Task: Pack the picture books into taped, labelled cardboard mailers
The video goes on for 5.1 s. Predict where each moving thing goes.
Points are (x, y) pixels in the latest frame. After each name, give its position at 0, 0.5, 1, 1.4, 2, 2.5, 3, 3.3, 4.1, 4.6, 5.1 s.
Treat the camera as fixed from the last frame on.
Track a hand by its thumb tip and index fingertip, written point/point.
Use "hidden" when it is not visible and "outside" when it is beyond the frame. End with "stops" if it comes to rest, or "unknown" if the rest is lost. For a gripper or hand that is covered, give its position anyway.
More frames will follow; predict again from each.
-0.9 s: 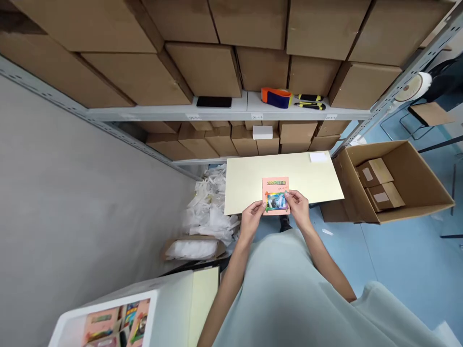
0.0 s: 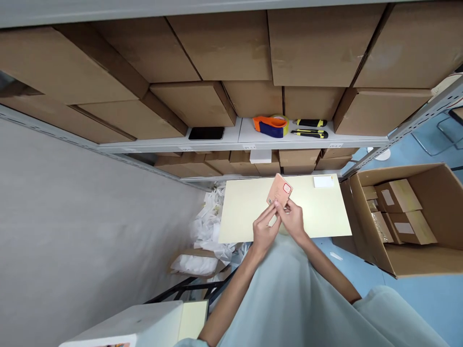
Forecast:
pink picture book: (279, 191) (279, 205) (274, 204) (274, 213) (271, 205) (271, 211) (269, 204) (271, 209) (272, 217) (272, 212) (258, 214)
left hand: (279, 213)/(279, 204) (269, 211)/(273, 210) (275, 228)/(278, 217) (264, 224)/(268, 215) (270, 227)/(270, 215) (259, 220)/(262, 213) (270, 228)/(273, 216) (258, 217)/(256, 204) (255, 223)/(255, 218) (256, 216)/(259, 212) (241, 211)/(248, 210)
right hand: (276, 202)/(275, 202) (281, 208)/(279, 204) (271, 219)/(269, 212) (281, 216)/(273, 212) (263, 225)/(262, 215) (279, 215)/(273, 211) (267, 219)/(264, 218) (280, 215)/(276, 217) (286, 218)/(280, 210) (285, 217)/(281, 212) (272, 204)/(266, 209)

